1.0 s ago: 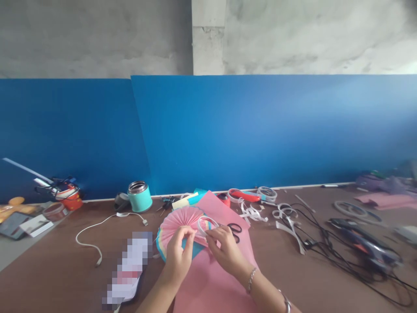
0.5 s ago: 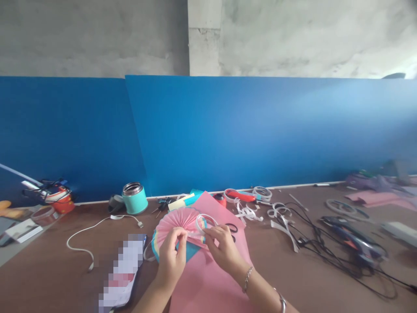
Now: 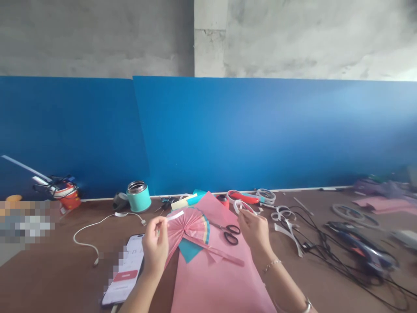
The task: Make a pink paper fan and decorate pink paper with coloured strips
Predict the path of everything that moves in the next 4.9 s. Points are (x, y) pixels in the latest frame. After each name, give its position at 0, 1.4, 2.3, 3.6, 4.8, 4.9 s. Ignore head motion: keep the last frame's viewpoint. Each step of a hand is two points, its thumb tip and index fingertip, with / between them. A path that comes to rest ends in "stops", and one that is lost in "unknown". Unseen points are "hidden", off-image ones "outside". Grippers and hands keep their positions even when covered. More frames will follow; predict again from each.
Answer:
white tape roll: (245, 211) (251, 235) stops
pink paper handle stick: (225, 256) (215, 257) (200, 273) stops
short white tape strip: (175, 216) (190, 235) (190, 235) (192, 233) stops
left hand: (165, 222)/(165, 222) (175, 238)/(187, 232) (182, 236)/(189, 234) (187, 235)/(191, 236) stops
right hand: (240, 217)/(237, 223) (214, 263)/(207, 246) (195, 238)/(193, 242) (197, 237)/(196, 241) (203, 237)/(202, 242) (203, 237)/(203, 243)

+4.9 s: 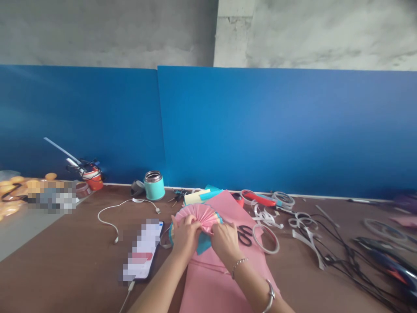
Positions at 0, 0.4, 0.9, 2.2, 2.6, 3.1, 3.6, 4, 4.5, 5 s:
left hand: (198, 229)/(202, 231) (194, 227)/(199, 229) (202, 231)/(205, 231) (194, 230)/(200, 227) (204, 234)/(206, 236) (206, 234)/(209, 237) (206, 233)/(209, 236) (207, 235)/(209, 239) stops
right hand: (214, 233)/(213, 238) (218, 231)/(215, 235) (214, 231)/(212, 232) (218, 241)/(212, 236) (221, 236)/(218, 238) (215, 237)/(213, 240) stops

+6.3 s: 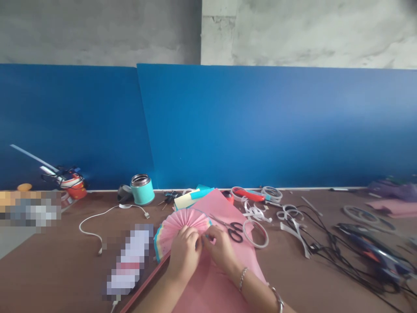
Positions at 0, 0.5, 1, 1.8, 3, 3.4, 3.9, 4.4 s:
pink paper handle stick: (205, 265) (205, 265) (205, 265) (205, 265) (205, 265) (204, 268) (238, 255) (218, 244)
left hand: (197, 236)/(200, 243) (199, 234)/(202, 237) (199, 234)/(203, 237) (197, 236)/(200, 242) (162, 219)/(167, 215) (177, 222)/(178, 225) (186, 231)/(195, 228) (189, 233)/(197, 229)
right hand: (206, 236)/(207, 244) (207, 234)/(208, 242) (207, 234)/(209, 242) (206, 236)/(209, 244) (218, 237)/(210, 225) (205, 270)/(200, 267) (210, 242)/(205, 243) (212, 241)/(209, 247)

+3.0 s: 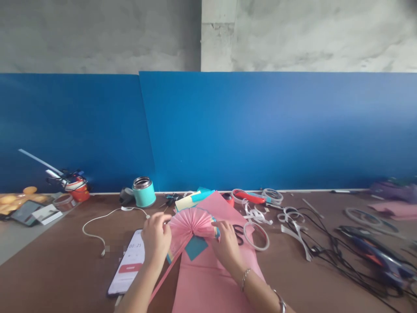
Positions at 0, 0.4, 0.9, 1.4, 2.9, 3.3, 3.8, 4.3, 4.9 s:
pink paper handle stick: (206, 268) (205, 271) (238, 257) (218, 247) (218, 245) (218, 245) (218, 248) (221, 247) (225, 250)
left hand: (163, 221)/(168, 218) (177, 224)/(178, 227) (186, 233)/(195, 230) (189, 236)/(198, 232) (192, 236)/(199, 234) (193, 236)/(198, 236) stops
right hand: (218, 239)/(211, 227) (206, 273)/(200, 269) (210, 244)/(205, 245) (213, 244)/(209, 249) (212, 244)/(209, 247) (212, 242)/(209, 248) (211, 241)/(208, 241) (206, 237)/(205, 241) (218, 242)/(215, 244)

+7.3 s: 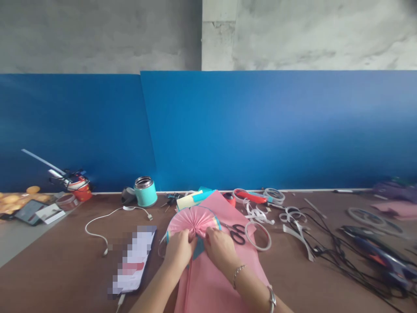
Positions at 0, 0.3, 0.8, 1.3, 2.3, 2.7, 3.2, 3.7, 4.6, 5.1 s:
pink pleated paper fan: (194, 222) (195, 223) (195, 223) (195, 232) (209, 250) (215, 246) (214, 249) (213, 251) (207, 245) (196, 231)
pink paper handle stick: (220, 252) (220, 254) (220, 258) (220, 262) hidden hidden hidden hidden hidden (240, 226)
left hand: (194, 236)/(191, 241) (193, 236)/(192, 240) (192, 234)/(189, 237) (173, 222)/(171, 215) (195, 224)/(192, 217) unknown
right hand: (207, 235)/(207, 238) (204, 240)/(201, 243) (203, 238)/(201, 241) (207, 213)/(205, 212) (215, 217)/(207, 210) (221, 213)/(213, 204) (216, 214)/(209, 206) (212, 217)/(206, 208) (208, 213)/(204, 206) (201, 214)/(199, 214)

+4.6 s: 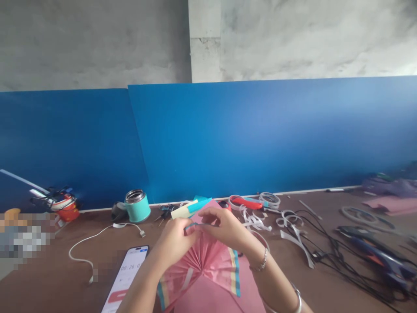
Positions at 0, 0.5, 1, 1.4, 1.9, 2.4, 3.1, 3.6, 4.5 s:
pink pleated paper fan: (202, 262) (191, 247) (192, 245) (193, 243) (198, 247) (201, 248) (204, 245) (201, 235) (201, 236)
pink paper handle stick: hidden (236, 238) (238, 239) (240, 227) (244, 231) (243, 243) (246, 249) (245, 250) (231, 269)
right hand: (203, 226)/(198, 218) (195, 227)/(193, 227) (202, 224)/(198, 227) (199, 226)/(196, 230) (202, 224)/(201, 231) (206, 228)/(202, 231) (230, 249)/(227, 254) (224, 242)/(223, 250) (220, 250)/(218, 255)

